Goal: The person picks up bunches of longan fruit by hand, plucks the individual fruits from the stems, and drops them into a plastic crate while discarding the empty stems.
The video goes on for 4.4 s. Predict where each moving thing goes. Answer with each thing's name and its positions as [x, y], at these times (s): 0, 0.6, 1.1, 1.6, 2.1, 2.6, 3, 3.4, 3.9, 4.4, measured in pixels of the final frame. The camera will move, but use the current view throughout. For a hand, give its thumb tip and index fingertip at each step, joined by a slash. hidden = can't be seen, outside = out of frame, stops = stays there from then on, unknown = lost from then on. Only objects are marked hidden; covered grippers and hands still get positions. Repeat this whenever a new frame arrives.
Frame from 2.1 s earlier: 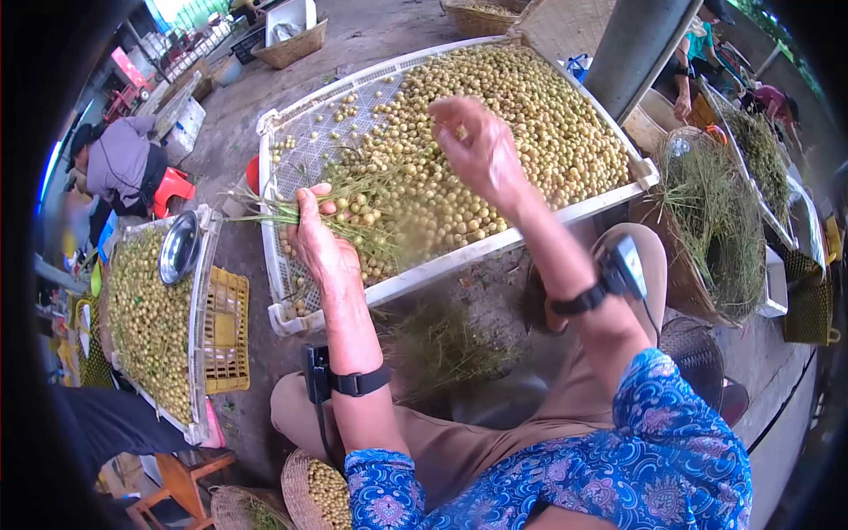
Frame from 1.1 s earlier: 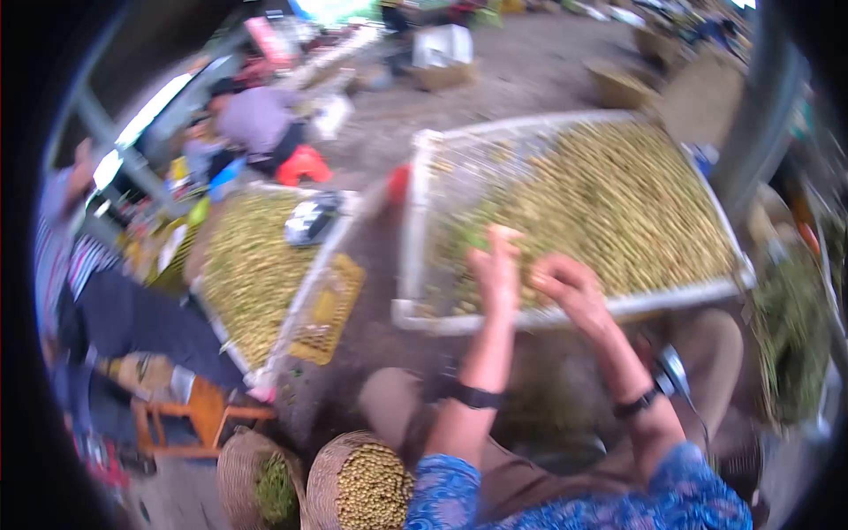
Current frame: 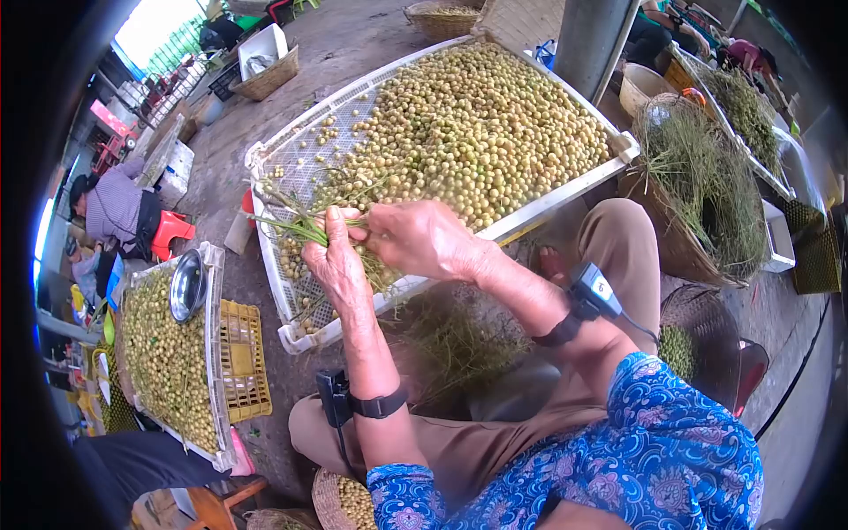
thick bunch of longan stems with fruit: [334, 232] [341, 236] [330, 236] [340, 234] [345, 238] [342, 239] [346, 241] [354, 237] [352, 238] [337, 237]
left hand: [331, 209]/[353, 211] [315, 207]/[338, 211] [317, 208]/[339, 208] [325, 207]/[348, 212] [322, 205]/[344, 209] [324, 205]/[342, 209] [324, 204]/[347, 212] [331, 201]/[354, 209] [333, 203]/[357, 209] [313, 208]/[332, 213]
right hand: [375, 242]/[388, 230] [410, 200]/[405, 206] [386, 243]/[378, 236] [397, 242]/[397, 242] [394, 247]/[400, 257] [395, 262]/[396, 263] [418, 231]/[409, 234] [424, 233]/[419, 242] [402, 238]/[397, 235] [455, 231]/[449, 244]

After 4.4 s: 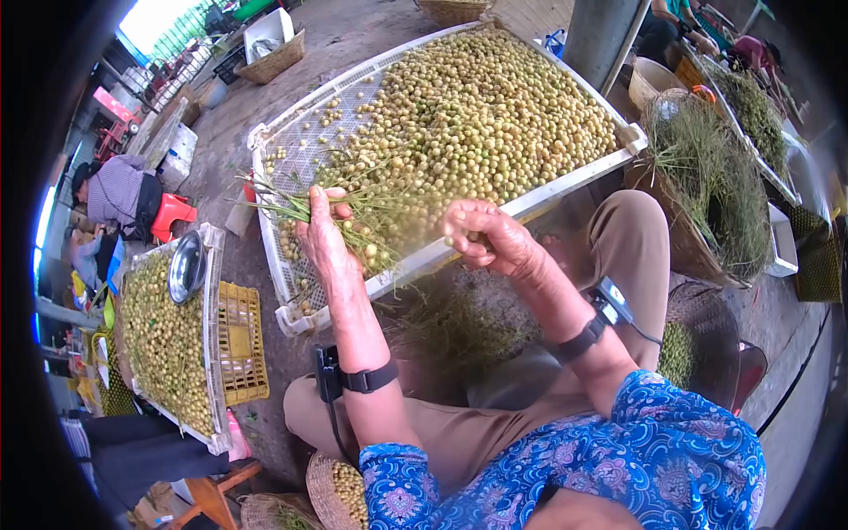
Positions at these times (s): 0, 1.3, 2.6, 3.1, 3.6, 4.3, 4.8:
thick bunch of longan stems with fruit: [337, 216] [352, 222] [370, 242] [341, 231] [335, 225] [381, 220] [338, 223]
left hand: [313, 187]/[332, 192] [328, 191]/[350, 188] [332, 191]/[359, 221] [299, 196]/[322, 217] [304, 199]/[323, 195] [356, 195]/[374, 183] [303, 208]/[319, 194]
right hand: [456, 213]/[450, 226] [448, 207]/[434, 219] [386, 239]/[379, 226] [447, 194]/[438, 199] [396, 237]/[389, 226] [417, 220]/[423, 224] [464, 182]/[460, 200]

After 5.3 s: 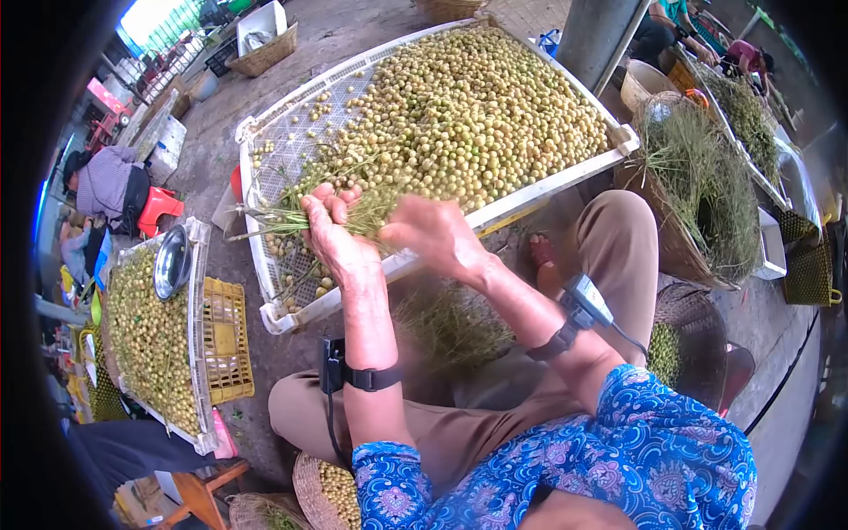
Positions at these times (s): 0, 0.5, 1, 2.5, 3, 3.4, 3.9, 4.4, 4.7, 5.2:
thick bunch of longan stems with fruit: [339, 219] [331, 226] [329, 225] [338, 221] [329, 223] [333, 222] [323, 234] [323, 244] [388, 241] [428, 330]
left hand: [304, 199]/[327, 188] [284, 209]/[306, 194] [280, 209]/[301, 195] [287, 202]/[313, 186] [276, 209]/[303, 190] [288, 202]/[311, 189] [272, 214]/[293, 198] [276, 198]/[306, 193] [417, 228]/[425, 244] [449, 346]/[432, 336]
right hand: [391, 231]/[403, 230] [384, 239]/[386, 223] [399, 228]/[401, 225] [400, 223]/[405, 229] [382, 241]/[384, 225] [382, 239]/[391, 229] [386, 207]/[394, 213] [415, 154]/[414, 139] [488, 315]/[488, 319] [486, 276]/[488, 268]

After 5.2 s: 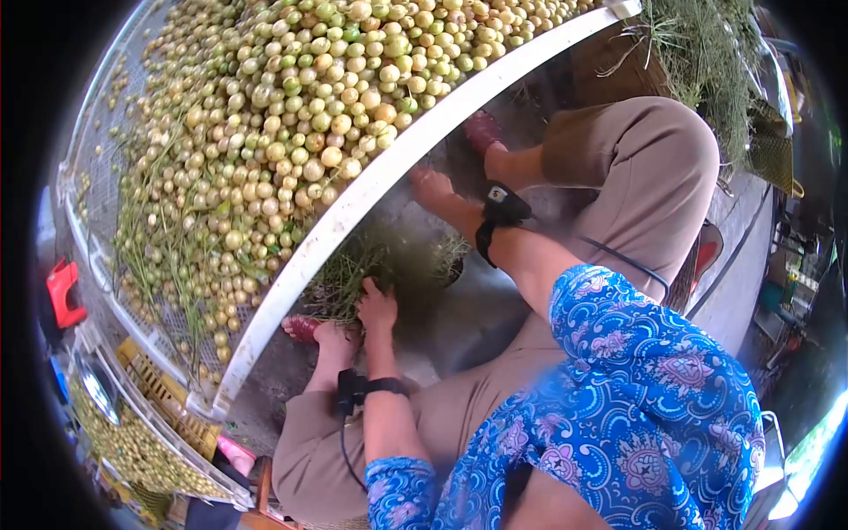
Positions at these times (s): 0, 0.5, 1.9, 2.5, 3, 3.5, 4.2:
left hand: [392, 287]/[368, 280] [402, 293]/[373, 281] [414, 294]/[399, 284] [404, 354]/[408, 336] [392, 372]/[404, 316] [302, 343]/[313, 322] [272, 266]/[306, 238]
right hand: [412, 182]/[411, 169] [415, 182]/[410, 174] [430, 303]/[415, 302] [423, 359]/[414, 359] [421, 420]/[463, 394] [362, 162]/[373, 152] [374, 290]/[389, 267]

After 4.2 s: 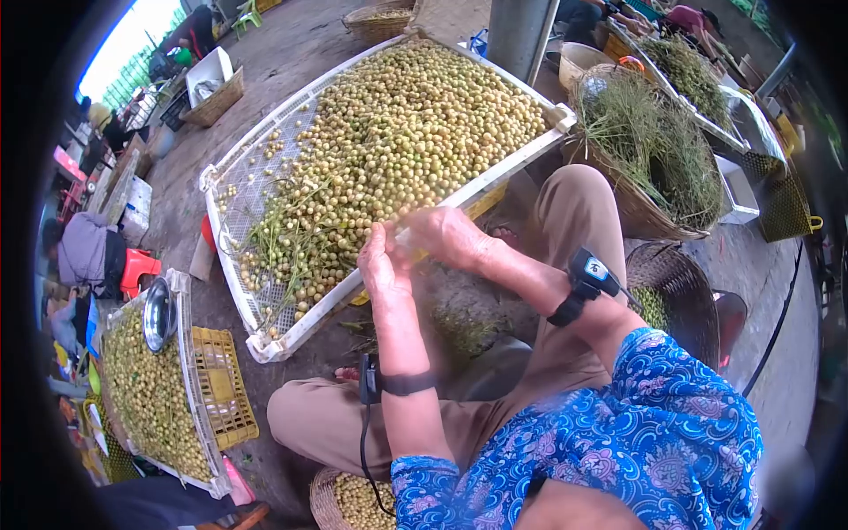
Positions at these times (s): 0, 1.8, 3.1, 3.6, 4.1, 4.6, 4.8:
slender bunch of longan stems with fruit: hidden hidden [243, 213] [291, 218] [274, 247] [260, 247] [275, 245]
left hand: [372, 222]/[388, 223] [500, 222]/[516, 210] [242, 221]/[245, 223] [293, 224]/[297, 228] [275, 244]/[281, 246] [255, 249]/[261, 248] [269, 242]/[275, 240]
right hand: [412, 243]/[420, 233] [604, 234]/[588, 234] [286, 127]/[296, 131] [324, 187]/[311, 175] [332, 230]/[301, 219] [338, 149]/[337, 150] [333, 181]/[328, 181]

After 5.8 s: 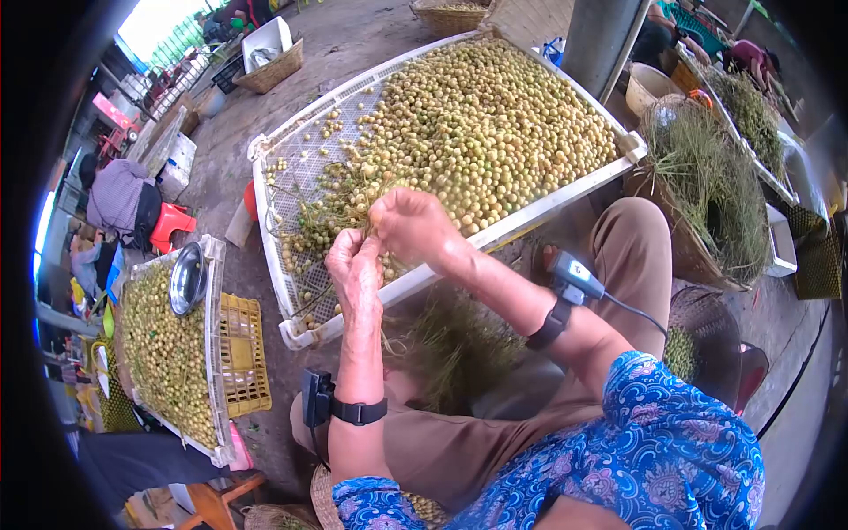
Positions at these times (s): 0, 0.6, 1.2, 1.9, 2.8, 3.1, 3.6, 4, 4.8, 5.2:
slender bunch of longan stems with fruit: [367, 231] [353, 222] [377, 227] [398, 237] [394, 234] [389, 233] [400, 241] [400, 235] [414, 237] [415, 235]
left hand: [374, 233]/[374, 239] [339, 230]/[357, 235] [360, 237]/[380, 245] [381, 241]/[398, 254] [380, 239]/[394, 251] [374, 236]/[391, 249] [380, 242]/[398, 254] [378, 243]/[393, 261] [391, 246]/[407, 267] [392, 245]/[405, 265]
right hand: [379, 217]/[378, 222] [443, 160]/[439, 156] [426, 186]/[419, 169] [439, 171]/[446, 180] [441, 186]/[448, 178] [475, 182]/[470, 187] [452, 209]/[456, 217] [494, 166]/[487, 172] [463, 191]/[469, 180] [500, 169]/[497, 175]

